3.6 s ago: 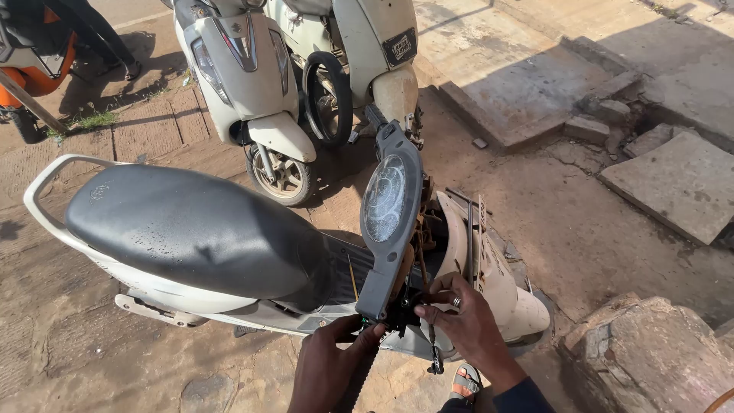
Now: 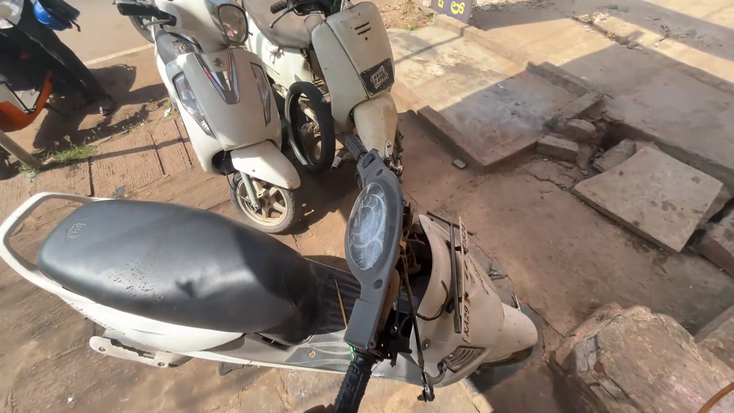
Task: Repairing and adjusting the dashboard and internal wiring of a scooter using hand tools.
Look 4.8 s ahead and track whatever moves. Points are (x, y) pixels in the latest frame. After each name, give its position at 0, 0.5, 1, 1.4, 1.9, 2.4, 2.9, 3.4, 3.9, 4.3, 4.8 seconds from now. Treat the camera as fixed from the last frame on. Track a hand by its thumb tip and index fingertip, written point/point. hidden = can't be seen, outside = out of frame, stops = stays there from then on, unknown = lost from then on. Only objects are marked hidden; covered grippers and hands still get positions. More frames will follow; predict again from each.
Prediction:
scooter handlebar with grey speedometer dashboard: (374, 243) (379, 231) (372, 232) (370, 229) (375, 231) stops
metal pliers: hidden (427, 371) (404, 358) (382, 334) hidden hidden hidden hidden hidden hidden hidden

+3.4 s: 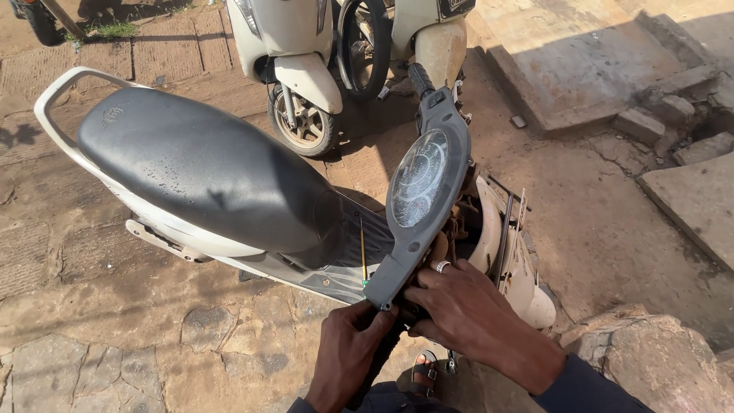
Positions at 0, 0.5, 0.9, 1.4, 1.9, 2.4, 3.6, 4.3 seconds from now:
left hand: (388, 308)/(390, 322) (385, 309)/(389, 326) (393, 309)/(398, 318) (412, 321)/(404, 329) (404, 309)/(400, 326) (394, 300)/(399, 319) (418, 324)/(413, 319) (416, 315)/(411, 318)
right hand: (415, 338)/(408, 295) (417, 322)/(409, 311) (439, 326)/(447, 297) (442, 318)/(436, 293) (432, 336)/(451, 305) (408, 332)/(415, 311) (434, 309)/(435, 294) (437, 320)/(425, 330)

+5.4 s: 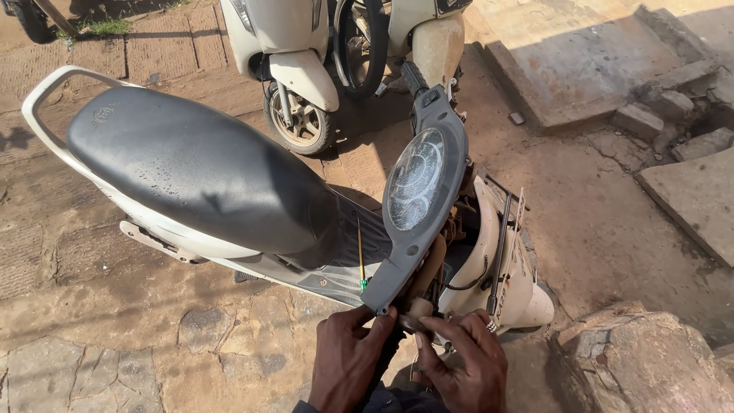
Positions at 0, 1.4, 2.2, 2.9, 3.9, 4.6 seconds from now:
metal pliers: (424, 327) (433, 352) (442, 346) (429, 340) stops
left hand: (391, 305)/(390, 319) (408, 330)/(387, 318) (400, 373)/(380, 361) (402, 367)/(369, 345) (398, 375)/(385, 356) (401, 315)/(381, 311)
right hand: (418, 341)/(428, 321) (430, 315)/(420, 327) (433, 311)/(431, 323) (424, 308)/(413, 319) (421, 308)/(417, 327) (426, 307)/(413, 317)

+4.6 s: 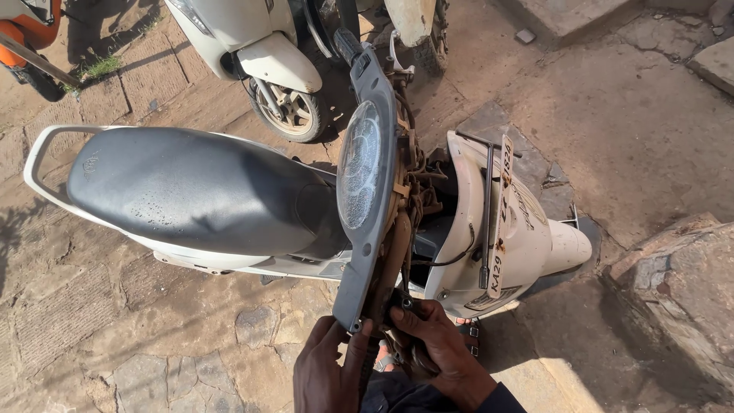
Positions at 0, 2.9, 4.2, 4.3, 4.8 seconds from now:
scooter handlebar with grey speedometer dashboard: (367, 184) (347, 169) (378, 186) (376, 179) (382, 185)
metal pliers: (412, 342) hidden (432, 356) (436, 343) (443, 350)
left hand: (365, 325)/(354, 319) (319, 314)/(330, 313) (385, 342)/(359, 351) (381, 350)/(358, 369) (373, 338)/(380, 382)

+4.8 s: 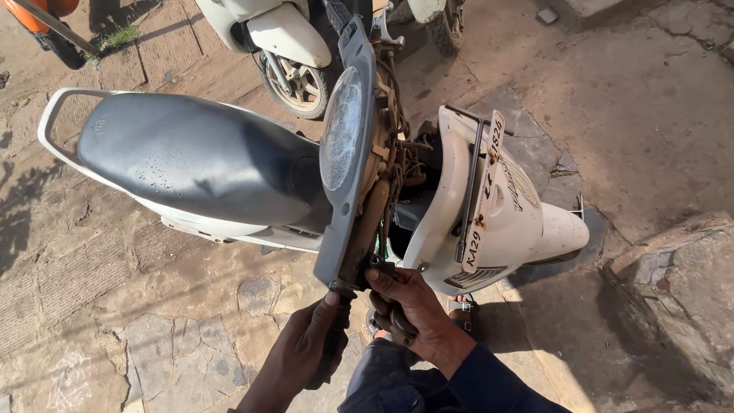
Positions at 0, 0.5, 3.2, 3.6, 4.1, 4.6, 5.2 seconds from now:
scooter handlebar with grey speedometer dashboard: (349, 147) (349, 144) (325, 153) (316, 153) (322, 152) (316, 152) (325, 148)
metal pliers: (395, 307) (391, 302) (431, 324) (375, 273) (355, 270) hidden hidden
left hand: (329, 291)/(335, 333) (350, 298)/(337, 289) (313, 278)/(338, 298) (309, 278)/(336, 295) (314, 283)/(336, 292) (316, 283)/(339, 292) (323, 283)/(345, 283)
right hand: (374, 271)/(375, 288) (374, 267)/(372, 286) (427, 321)/(440, 298) (363, 297)/(379, 276) (331, 300)/(378, 248) (331, 305)/(361, 265) (484, 291)/(484, 263)

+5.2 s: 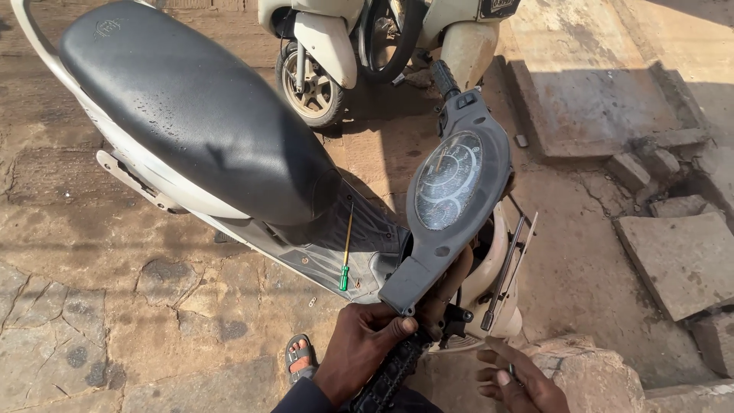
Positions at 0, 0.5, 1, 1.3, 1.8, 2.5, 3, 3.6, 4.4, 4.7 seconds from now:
scooter handlebar with grey speedometer dashboard: (453, 198) (443, 202) (435, 205) (451, 213) (454, 213) (452, 212) (454, 216) (462, 216) stops

